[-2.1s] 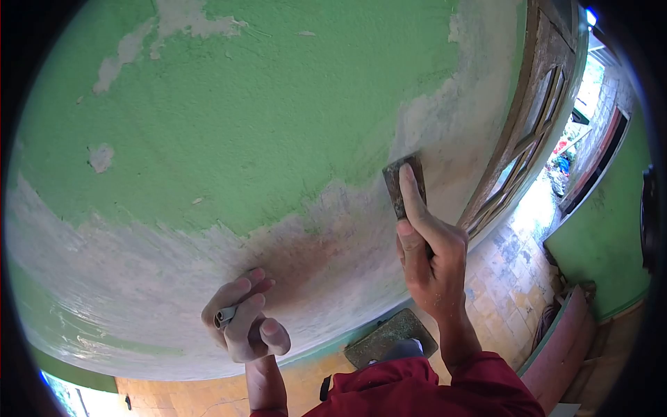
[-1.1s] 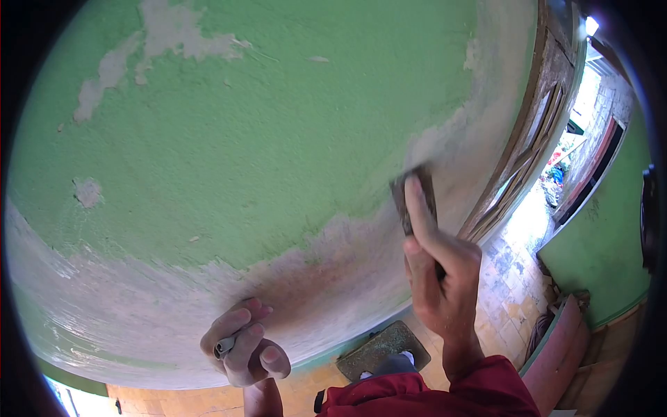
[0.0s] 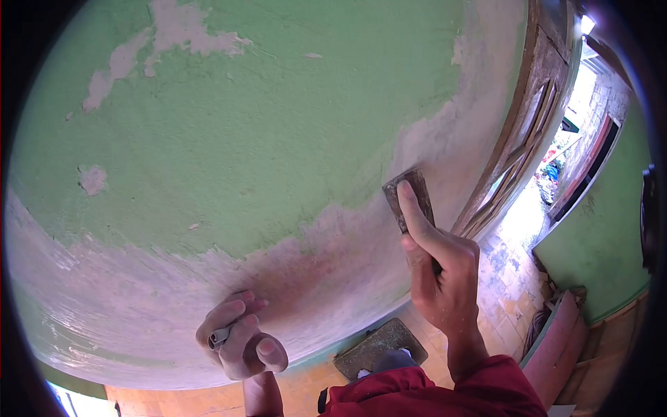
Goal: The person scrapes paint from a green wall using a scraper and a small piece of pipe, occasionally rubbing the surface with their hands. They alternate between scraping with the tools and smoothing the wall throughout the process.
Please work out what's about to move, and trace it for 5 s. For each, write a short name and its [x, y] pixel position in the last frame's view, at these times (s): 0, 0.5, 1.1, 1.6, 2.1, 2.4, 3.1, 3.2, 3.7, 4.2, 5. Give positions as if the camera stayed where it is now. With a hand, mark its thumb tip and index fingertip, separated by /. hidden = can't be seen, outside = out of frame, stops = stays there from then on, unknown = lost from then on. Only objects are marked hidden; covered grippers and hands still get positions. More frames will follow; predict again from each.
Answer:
metal paint scraper: [417, 221] [417, 215] [430, 188] [431, 188] [428, 193] [427, 205] [430, 183] [425, 209] [417, 215] [419, 213] [422, 211]
right hand: [411, 228]/[403, 176] [412, 225]/[405, 172] [420, 202]/[412, 145] [421, 204]/[413, 145] [422, 206]/[411, 146] [424, 206]/[413, 146] [427, 204]/[416, 141] [422, 215]/[410, 154] [412, 225]/[401, 171] [418, 216]/[406, 155] [420, 217]/[405, 162]

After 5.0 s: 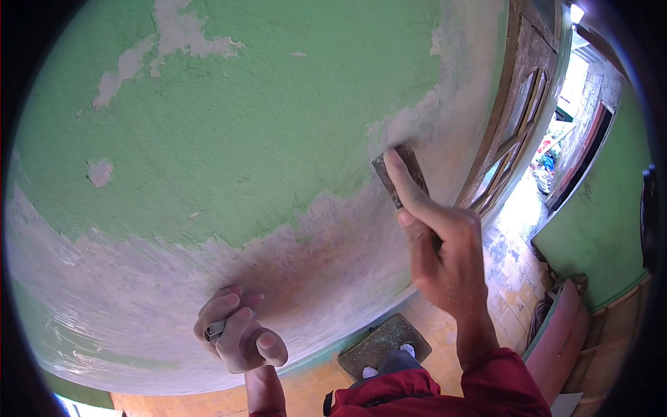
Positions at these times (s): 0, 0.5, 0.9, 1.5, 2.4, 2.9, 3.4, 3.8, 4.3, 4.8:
metal paint scraper: [412, 197] [407, 215] [404, 196] [401, 208] [399, 121] [460, 346] [424, 331] [385, 313] [405, 265] [408, 233]
small grey piece of pipe: [218, 329] [218, 330] [220, 330] [220, 330] [232, 325] [299, 368] [322, 349] [339, 334] [367, 261] [362, 221]
left hand: [268, 342]/[238, 303] [266, 340]/[237, 302] [272, 341]/[238, 303] [271, 341]/[236, 302] [265, 337]/[235, 300] [309, 374]/[311, 373] outside [346, 331]/[345, 334] [381, 237]/[386, 254] [371, 186]/[390, 220]
right hand: [410, 203]/[392, 151] [405, 216]/[389, 166] [400, 212]/[383, 157] [397, 210]/[380, 154] [393, 147]/[375, 75] [454, 350]/[457, 347] [442, 379]/[451, 383] [395, 317]/[396, 314] [412, 292]/[415, 224] [429, 280]/[410, 213]

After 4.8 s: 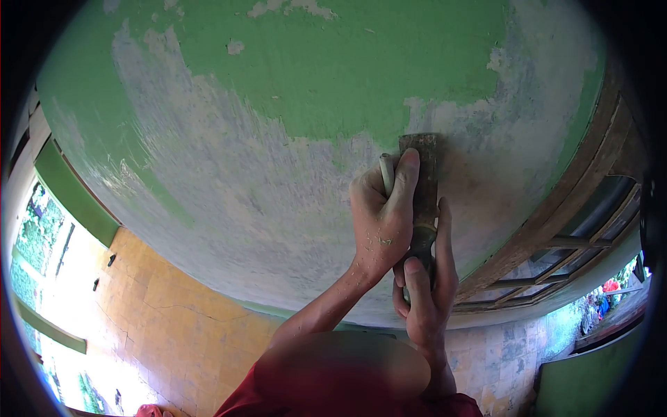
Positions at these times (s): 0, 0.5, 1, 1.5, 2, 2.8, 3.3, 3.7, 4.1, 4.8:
metal paint scraper: [421, 214] [424, 217] [420, 219] [423, 213] [424, 202] [429, 213] [429, 205] [428, 203] [435, 200] [434, 207]
small grey piece of pipe: [389, 176] [386, 176] [379, 177] [381, 167] [378, 157] [397, 181] [397, 172] [395, 170] [403, 163] [404, 171]
left hand: [408, 153]/[413, 193] [410, 148]/[413, 194] [405, 147]/[411, 194] [404, 139]/[412, 189] [406, 135]/[411, 188] [421, 155]/[427, 205] [421, 144]/[427, 198] [422, 142]/[429, 196] [429, 131]/[437, 186] [430, 143]/[435, 197]

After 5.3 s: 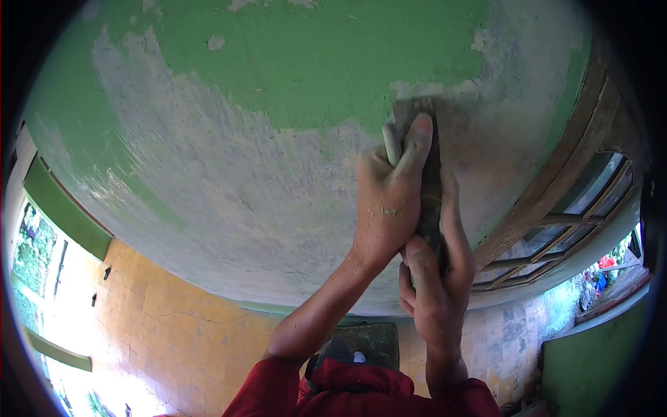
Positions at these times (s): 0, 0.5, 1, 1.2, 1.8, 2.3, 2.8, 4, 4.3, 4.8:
metal paint scraper: [428, 185] [427, 177] [427, 176] [427, 171] [419, 197] [420, 179] [419, 180] [417, 196] [423, 182] [421, 183]
small grey piece of pipe: [393, 146] [391, 139] [390, 136] [388, 132] [384, 157] [383, 137] [384, 139] [383, 158] [387, 140] [382, 145]
left hand: [419, 117]/[432, 173] [420, 113]/[431, 169] [416, 115]/[427, 168] [416, 108]/[428, 164] [414, 132]/[420, 181] [411, 116]/[419, 166] [413, 118]/[421, 167] [412, 121]/[420, 168] [416, 102]/[425, 155] [410, 99]/[425, 146]
right hand: [418, 242]/[446, 169] [416, 243]/[436, 173] [413, 245]/[433, 177] [409, 239]/[437, 169] [408, 256]/[428, 189] [405, 245]/[431, 176] [405, 247]/[432, 176] [407, 248]/[432, 177] [411, 238]/[437, 166] [412, 229]/[437, 156]

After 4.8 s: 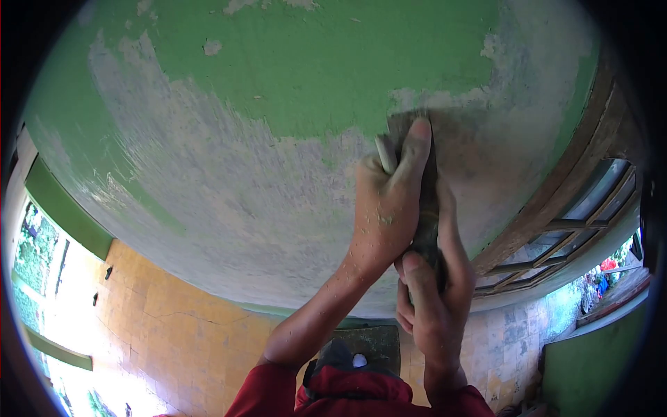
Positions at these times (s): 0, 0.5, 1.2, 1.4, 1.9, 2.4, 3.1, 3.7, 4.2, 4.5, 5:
metal paint scraper: [426, 196] [424, 197] [423, 198] [423, 192] [429, 188] [432, 184] [430, 195] [432, 179] [434, 172] [431, 179] [437, 155]
small grey piece of pipe: [387, 155] [385, 153] [385, 153] [383, 144] [387, 140] [391, 134] [390, 144] [385, 116] [380, 104] [382, 110] [380, 79]
left hand: [416, 108]/[431, 157] [417, 112]/[431, 161] [414, 114]/[428, 163] [414, 114]/[428, 165] [419, 113]/[431, 165] [424, 111]/[432, 162] [421, 112]/[430, 161] [418, 98]/[429, 145] [418, 92]/[429, 137] [417, 90]/[427, 134] [416, 66]/[428, 112]

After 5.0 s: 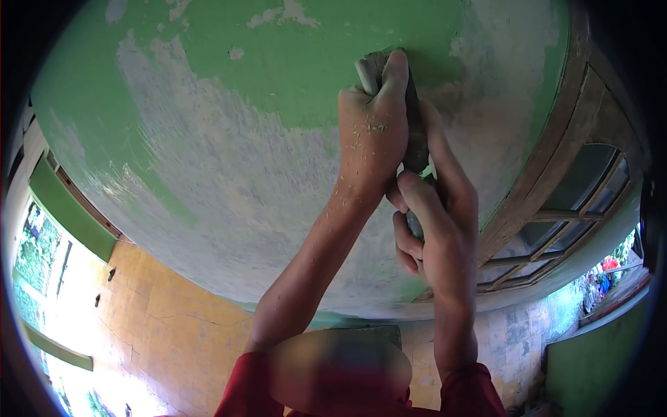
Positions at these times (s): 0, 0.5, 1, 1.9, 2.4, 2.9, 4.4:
metal paint scraper: [414, 134] [410, 131] [403, 142] [400, 79] [411, 315] [406, 353] [422, 126]
small grey piece of pipe: [368, 79] [365, 72] [361, 84] [356, 12] [306, 285] [299, 330] [380, 90]
left hand: [395, 68]/[407, 103] [390, 48]/[402, 85] [375, 31]/[396, 63] [385, 20]/[390, 72] [287, 384]/[283, 384] [305, 333]/[304, 332] [407, 74]/[432, 107]
right hand: [410, 193]/[419, 121] [410, 168]/[417, 101] [403, 162]/[415, 93] [397, 133]/[408, 66] [416, 394]/[418, 380] [400, 367]/[406, 361] [413, 195]/[427, 133]

